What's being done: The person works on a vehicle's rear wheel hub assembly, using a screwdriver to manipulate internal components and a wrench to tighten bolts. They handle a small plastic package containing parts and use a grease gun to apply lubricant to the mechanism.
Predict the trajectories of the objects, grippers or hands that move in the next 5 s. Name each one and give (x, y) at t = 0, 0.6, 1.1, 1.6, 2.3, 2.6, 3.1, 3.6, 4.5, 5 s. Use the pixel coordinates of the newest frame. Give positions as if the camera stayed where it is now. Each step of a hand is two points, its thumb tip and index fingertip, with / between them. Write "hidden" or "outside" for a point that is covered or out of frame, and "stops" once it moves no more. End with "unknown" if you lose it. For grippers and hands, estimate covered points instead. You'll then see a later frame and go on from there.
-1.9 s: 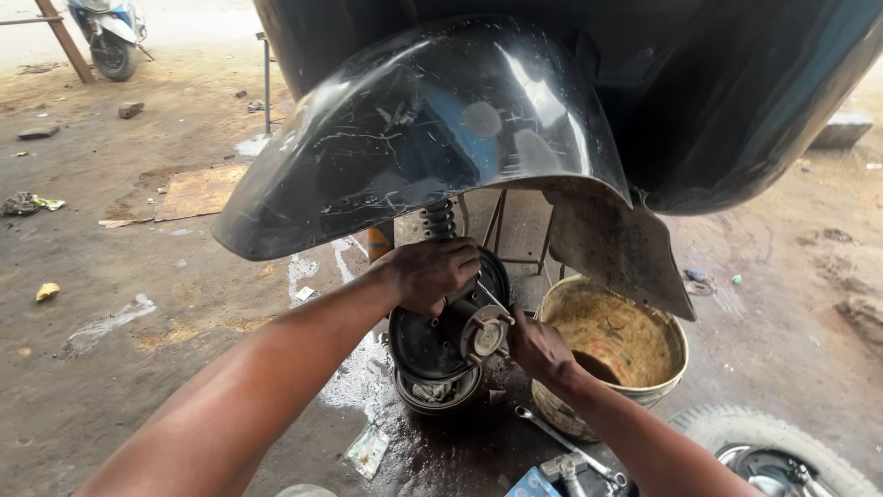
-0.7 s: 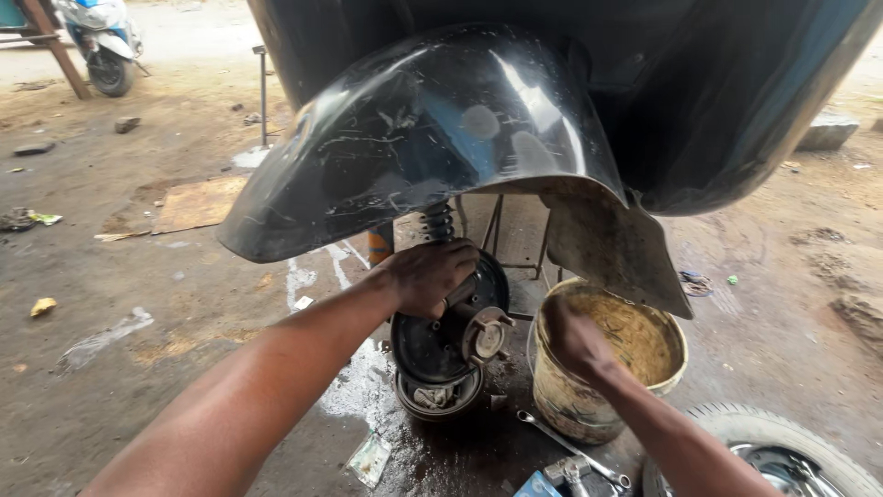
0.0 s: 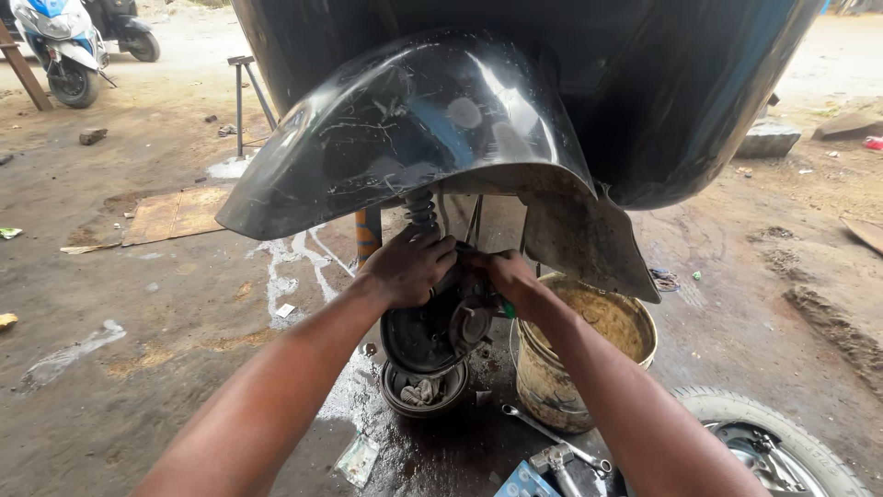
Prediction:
green-handled screwdriver: (494, 279) (592, 335) (609, 390) (792, 459) (557, 455) (543, 455) (549, 431) (561, 413) (547, 390) (538, 389)
small metal brake piston: (470, 260) (562, 324) (591, 380) (556, 377) (498, 423) (500, 426) (504, 433) (519, 423) (514, 400) (508, 389)
black rubber dust boot: hidden (540, 483) (540, 483) (540, 483) (540, 483) (528, 464) (530, 439) (530, 419) (524, 401) (516, 392)
left hand: (426, 278)/(448, 252) (448, 310)/(469, 292) (593, 390)/(590, 372) (564, 373)/(564, 378) (507, 425)/(496, 426) (494, 419)/(482, 422) (512, 430)/(503, 444) (529, 430)/(528, 423) (512, 404)/(514, 401) (507, 389)/(504, 390)
right hand: (471, 258)/(469, 275) (572, 321)/(560, 333) (599, 375)/(596, 398) (784, 482)/(779, 479) (546, 470)/(551, 461) (529, 471)/(548, 459) (537, 445)/(537, 441) (540, 419)/(534, 417) (521, 402)/(525, 398) (517, 390)/(515, 389)

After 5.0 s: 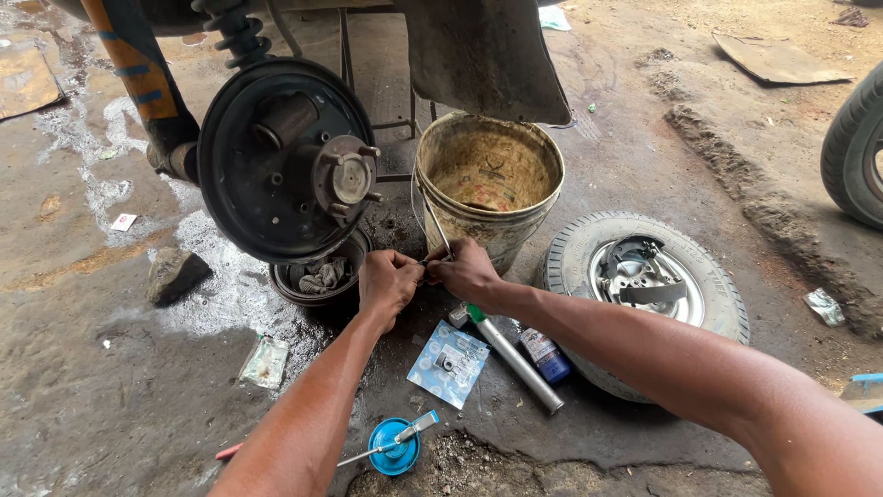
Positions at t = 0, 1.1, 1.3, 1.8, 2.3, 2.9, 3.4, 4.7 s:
green-handled screwdriver: (453, 262) (452, 259) (452, 258) (454, 270) (467, 256) (492, 248) (474, 250) (475, 252)
small metal brake piston: (421, 269) (422, 269) (421, 270) (420, 277) (421, 273) (432, 269) (434, 270) (440, 269)
black rubber dust boot: (428, 269) (429, 270) (427, 270) (431, 273) (449, 269) (466, 261) (450, 263) hidden
left hand: (419, 269)/(417, 271) (424, 267)/(419, 281) (422, 269)/(420, 275) (423, 284)/(423, 284) (423, 283)/(426, 268) (442, 282)/(438, 265) (440, 292)/(448, 270) (437, 268)/(443, 281)
right hand: (431, 268)/(428, 268) (426, 273)/(433, 265) (431, 271)/(435, 270) (430, 274)/(439, 281) (457, 274)/(446, 272) (471, 264)/(467, 260) (456, 268)/(456, 265) (449, 266)/(449, 264)

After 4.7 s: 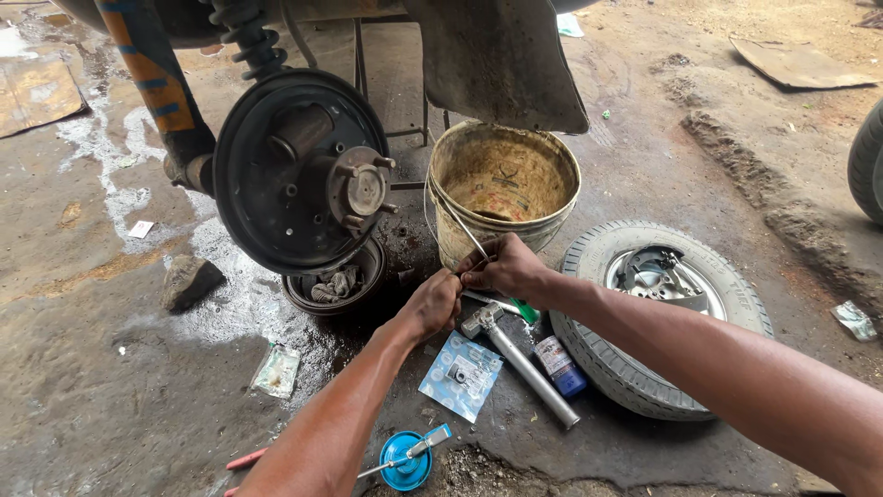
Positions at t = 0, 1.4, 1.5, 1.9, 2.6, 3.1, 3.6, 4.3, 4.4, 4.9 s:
green-handled screwdriver: (491, 264) (506, 304) (503, 308) (500, 321) (526, 305) (529, 311) (542, 299) (546, 287) (545, 284) (523, 247)
small metal brake piston: (455, 280) (443, 276) (443, 277) (446, 267) (459, 278) (458, 299) (464, 323) (474, 320) (476, 322) (449, 286)
left hand: (452, 279)/(458, 292) (449, 283)/(435, 285) (448, 282)/(434, 282) (455, 273)/(441, 269) (466, 280)/(457, 297) (454, 297)/(444, 311) (459, 318)/(447, 322) (465, 325)/(453, 327) (469, 334)/(454, 336) (448, 299)/(446, 300)
right hand: (464, 278)/(464, 276) (489, 303)/(487, 307) (486, 307)/(483, 309) (479, 307)/(471, 298) (505, 306)/(504, 315) (498, 314)/(506, 321) (507, 312)/(517, 309) (514, 301)/(530, 303) (518, 291)/(536, 295) (502, 257)/(509, 258)

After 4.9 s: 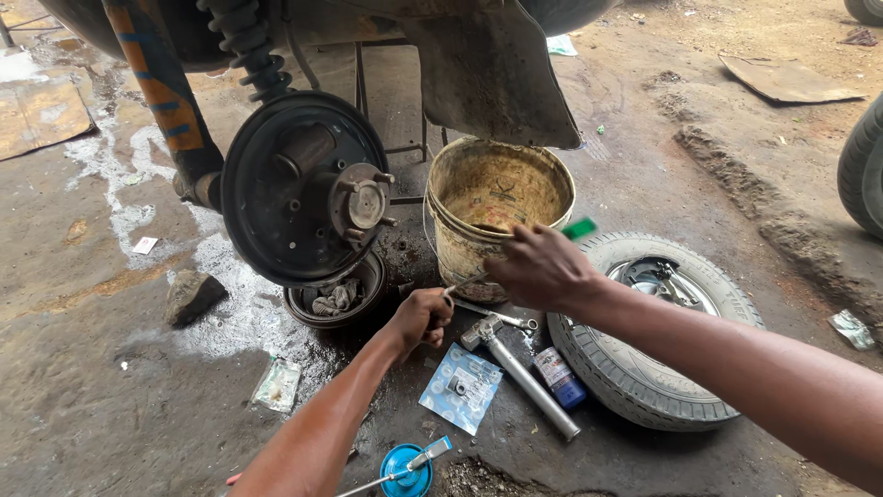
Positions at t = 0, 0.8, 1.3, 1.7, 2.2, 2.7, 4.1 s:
green-handled screwdriver: (519, 258) (501, 269) (509, 272) (513, 274) (520, 274) (528, 285) (616, 288)
small metal brake piston: (447, 298) (475, 295) (480, 293) (475, 285) (490, 283) (497, 291) (594, 280)
left hand: (447, 312)/(445, 312) (463, 285)/(471, 294) (468, 295)/(473, 292) (462, 285)/(466, 283) (472, 288)/(475, 276) (492, 273)/(493, 279) (435, 286)/(416, 306)
right hand: (498, 269)/(505, 270) (489, 295)/(477, 284) (488, 290)/(489, 288) (486, 287)/(479, 285) (501, 283)/(493, 285) (512, 288)/(506, 287) (588, 289)/(589, 284)

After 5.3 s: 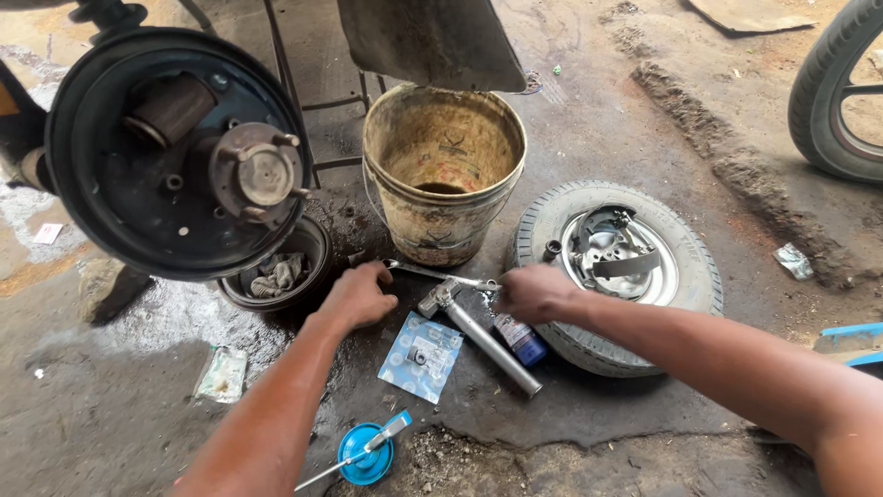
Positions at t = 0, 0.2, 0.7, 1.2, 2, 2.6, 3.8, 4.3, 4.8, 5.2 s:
green-handled screwdriver: (527, 294) (479, 313) (439, 333) (446, 321) (558, 277) (625, 244) (567, 216) (345, 95) (275, 78) (290, 95)
black rubber cup seal: (418, 358) (418, 358) (415, 348) (424, 340) (548, 280) hidden hidden (285, 100) (207, 70) hidden
left hand: (391, 302)/(386, 282) (396, 331)/(396, 318) (385, 327)/(382, 317) (379, 329)/(380, 321) (420, 305)/(417, 296) (409, 302)/(404, 295) (427, 255)/(423, 245) (204, 83)/(200, 69) (163, 188)/(170, 85) (143, 160)/(183, 84)
right hand: (503, 303)/(515, 312) (457, 334)/(461, 322) (417, 366)/(430, 346) (429, 344)/(432, 341) (543, 290)/(546, 291) (602, 252)/(597, 239) (540, 216)/(530, 224) (301, 89)/(324, 125) (226, 67)/(263, 106) (239, 87)/(267, 120)

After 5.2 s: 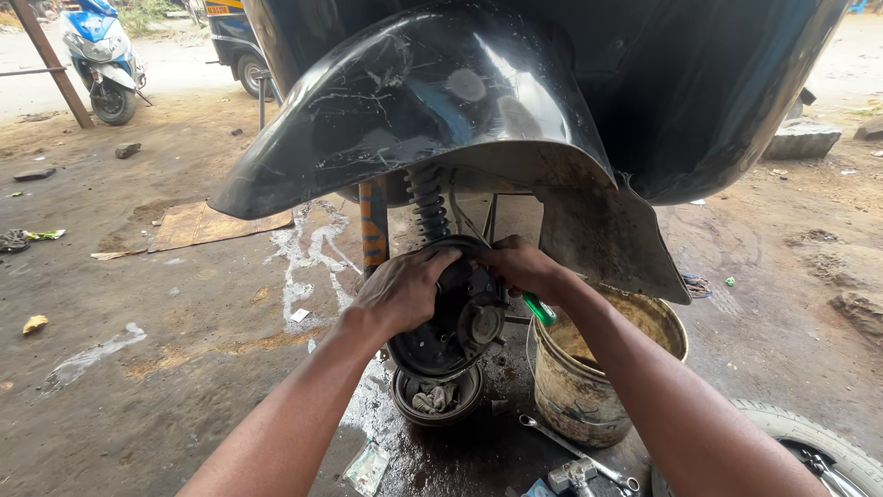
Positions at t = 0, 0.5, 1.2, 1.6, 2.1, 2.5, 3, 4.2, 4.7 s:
green-handled screwdriver: (502, 264) (501, 269) (511, 259) (511, 252) (510, 251) (511, 250) (511, 252) (561, 280) (563, 252)
left hand: (420, 286)/(451, 250) (431, 268)/(459, 254) (435, 282)/(468, 256) (431, 276)/(468, 257) (438, 273)/(466, 254) (436, 280)/(471, 247) (430, 289)/(468, 255) (439, 286)/(470, 255) (453, 282)/(471, 253)
right hand: (476, 255)/(482, 275) (469, 251)/(481, 279) (496, 249)/(486, 262) (484, 255)/(481, 255) (485, 250)/(478, 253) (481, 252)/(478, 257) (482, 259)/(481, 263) (536, 260)/(540, 288) (516, 247)/(543, 268)

